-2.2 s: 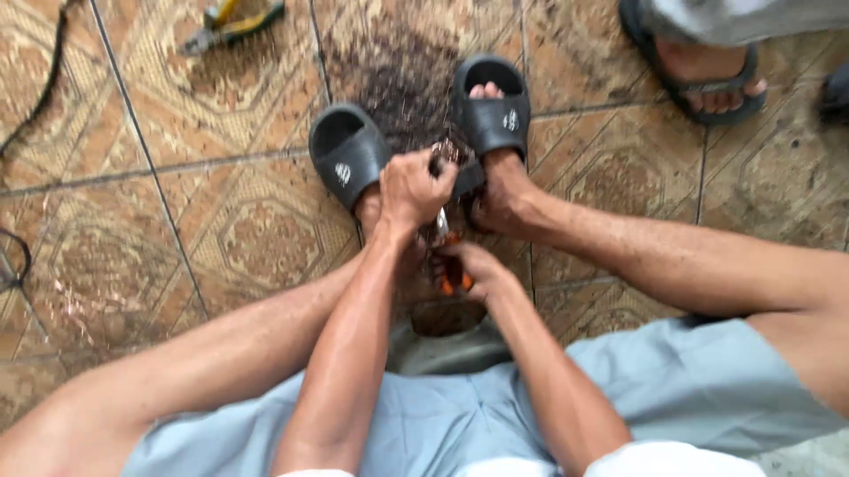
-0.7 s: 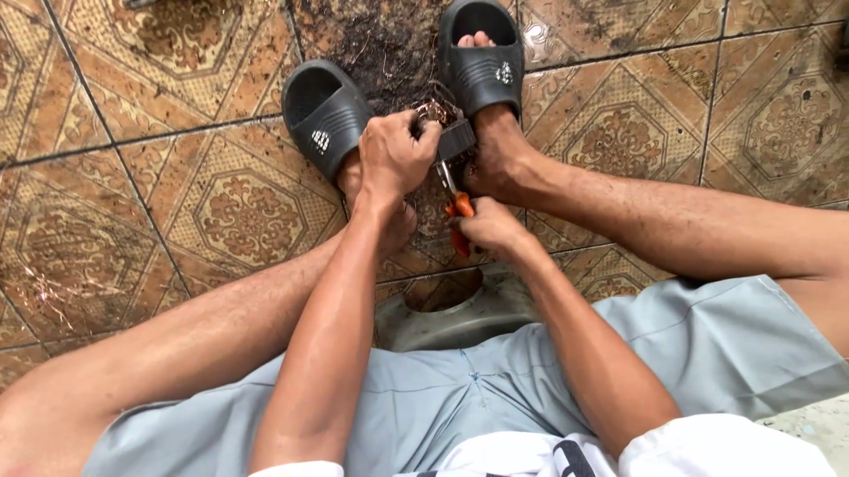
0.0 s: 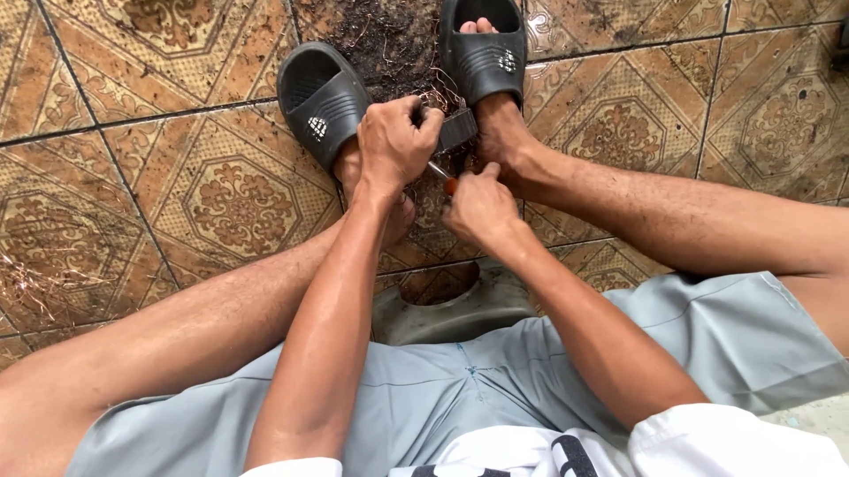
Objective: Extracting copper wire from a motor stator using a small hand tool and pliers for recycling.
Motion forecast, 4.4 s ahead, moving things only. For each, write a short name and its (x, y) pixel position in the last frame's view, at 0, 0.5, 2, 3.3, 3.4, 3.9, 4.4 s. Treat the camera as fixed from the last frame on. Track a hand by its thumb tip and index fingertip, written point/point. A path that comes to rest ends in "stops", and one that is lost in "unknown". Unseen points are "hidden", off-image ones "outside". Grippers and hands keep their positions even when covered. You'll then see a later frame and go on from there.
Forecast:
orange-handled pliers: (452, 187) (440, 191) (433, 192) (440, 193) (439, 193) (437, 200) (437, 209)
left hand: (432, 117)/(419, 131) (419, 102)/(421, 101) (441, 86)/(410, 75) (440, 87)/(413, 81) (440, 86)/(414, 81) (442, 79)/(417, 79) (446, 82)/(418, 93)
right hand: (442, 212)/(467, 196) (437, 211)/(456, 205) (473, 144)/(465, 103) (443, 217)/(464, 188) (445, 208)/(464, 190) (445, 226)/(450, 205) (437, 217)/(431, 209)

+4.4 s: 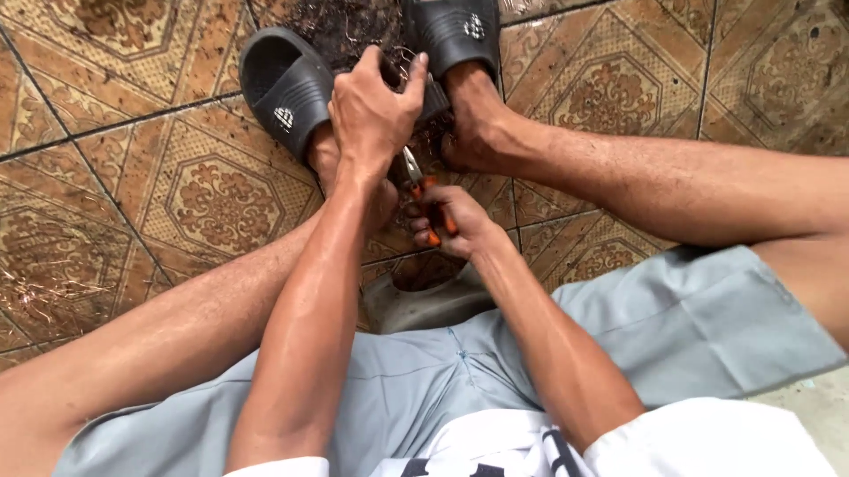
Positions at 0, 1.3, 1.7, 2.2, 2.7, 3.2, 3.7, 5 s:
orange-handled pliers: (423, 193) (449, 173) (452, 174) (451, 169) (445, 185) (449, 168) (466, 160) (455, 164)
left hand: (416, 56)/(389, 71) (419, 57)/(398, 75) (416, 55)/(390, 65) (416, 60)/(378, 55) (414, 58)/(378, 54) (411, 57)/(388, 64) stops
right hand: (423, 202)/(417, 194) (445, 177)/(455, 191) (450, 175)/(463, 188) (447, 175)/(453, 184) (445, 185)/(444, 199) (448, 163)/(449, 177) (443, 157)/(454, 132) (450, 165)/(463, 178)

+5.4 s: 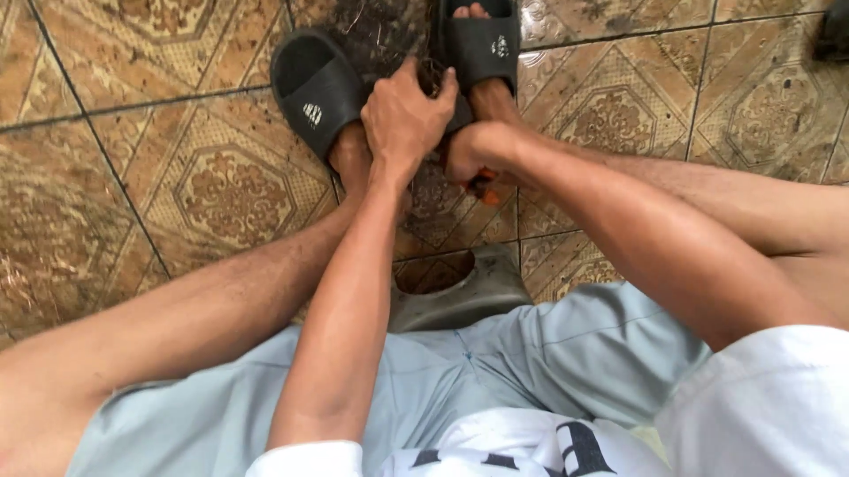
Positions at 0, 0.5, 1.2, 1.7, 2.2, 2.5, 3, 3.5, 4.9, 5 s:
orange-handled pliers: (482, 184) (430, 203) (427, 203) (428, 175) (427, 202) (435, 208) (434, 205) (431, 206) (413, 176) (415, 174)
dark motor stator with copper windings: (443, 102) (439, 116) (435, 114) (439, 123) (440, 120) (437, 126) (440, 125) (438, 127) (446, 120) (449, 117)
left hand: (446, 82)/(417, 78) (444, 90)/(417, 89) (436, 89)/(417, 104) (450, 99)/(424, 114) (444, 96)/(401, 96) (442, 100)/(401, 99) (444, 99)/(402, 97) (443, 99)/(402, 96) (451, 97)/(416, 112) (451, 94)/(419, 116)
right hand: (458, 167)/(471, 127) (495, 157)/(494, 163) (419, 203)/(422, 217) (429, 194)/(423, 191) (431, 230)/(424, 222) (431, 209)/(436, 224) (434, 207)/(428, 219) (435, 210)/(431, 220) (407, 193)/(410, 192) (409, 195)/(411, 196)

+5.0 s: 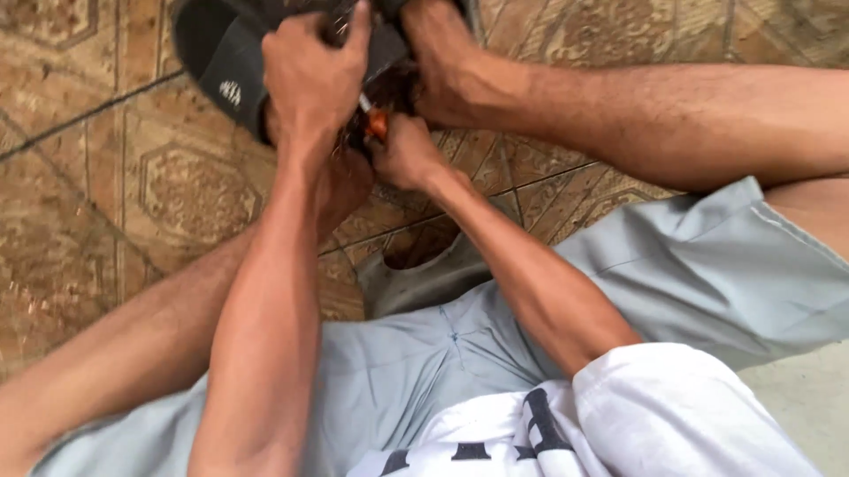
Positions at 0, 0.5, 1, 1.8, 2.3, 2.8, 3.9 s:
orange-handled pliers: (375, 122) (373, 118) (375, 127) (381, 146) (382, 131) (390, 132) (383, 128)
left hand: (361, 11)/(339, 51) (361, 5)/(333, 23) (360, 16)/(322, 11) (355, 14)/(312, 20) (358, 11)/(316, 30) (370, 15)/(332, 36) (369, 17)/(345, 50)
right hand: (373, 148)/(377, 149) (383, 150)/(380, 144) (380, 159)/(379, 156) (372, 151)/(364, 157) (377, 171)/(377, 167) (400, 167)/(405, 171) (369, 127)/(368, 135)

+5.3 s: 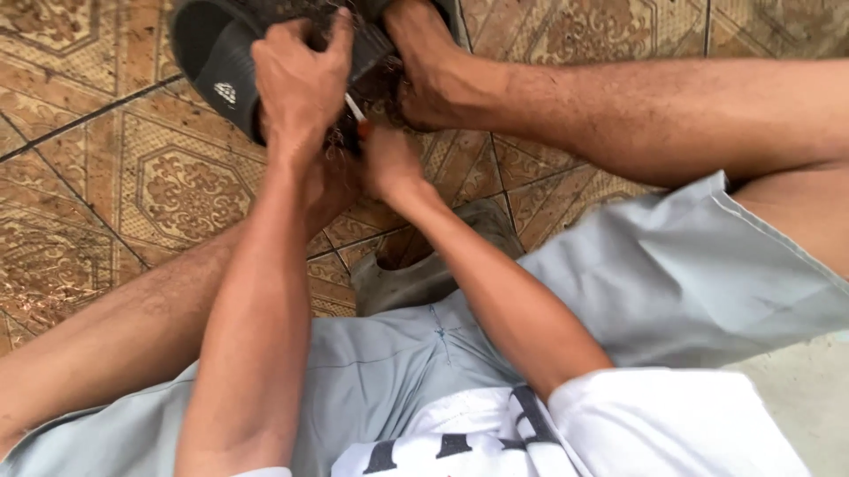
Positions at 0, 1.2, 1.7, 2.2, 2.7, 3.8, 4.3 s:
orange-handled pliers: (362, 126) (411, 146) (399, 137) (415, 157) (414, 141) (404, 154) (403, 173)
dark motor stator with copper windings: (358, 45) (347, 51) (352, 54) (346, 45) (347, 48) (346, 56) (338, 53)
left hand: (343, 18)/(333, 46) (330, 18)/(317, 37) (335, 18)/(315, 36) (330, 16)/(324, 49) (332, 20)/(312, 36) (332, 22)/(327, 68) (325, 24)/(323, 56)
right hand: (355, 158)/(366, 144) (427, 164)/(434, 149) (416, 165)/(413, 137) (420, 181)/(410, 170) (426, 135)/(427, 125) (402, 166)/(401, 164) (398, 178)/(395, 175)

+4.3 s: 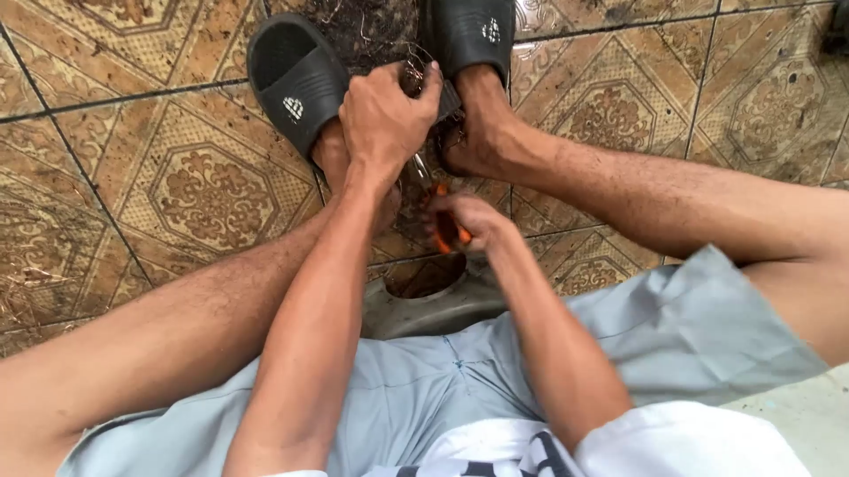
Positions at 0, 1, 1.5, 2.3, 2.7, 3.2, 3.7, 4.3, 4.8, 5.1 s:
orange-handled pliers: (438, 205) (449, 199) (442, 185) (433, 189) (430, 184) (425, 162) (428, 167) (427, 172) (448, 200) (446, 195)
left hand: (432, 71)/(413, 93) (430, 79)/(396, 76) (430, 71)/(396, 74) (433, 76)/(418, 101) (433, 78)/(414, 92) (434, 70)/(416, 93) (430, 66)/(413, 90) (429, 69)/(408, 89) (423, 70)/(411, 91) (423, 68)/(405, 81)
right hand: (433, 209)/(429, 205) (458, 168)/(447, 118) (469, 137)/(459, 86) (439, 207)/(438, 180) (430, 197)/(428, 185) (436, 193)/(435, 174) (442, 195)/(448, 169) (437, 212)/(444, 180) (437, 210)/(433, 189) (442, 204)/(438, 196)

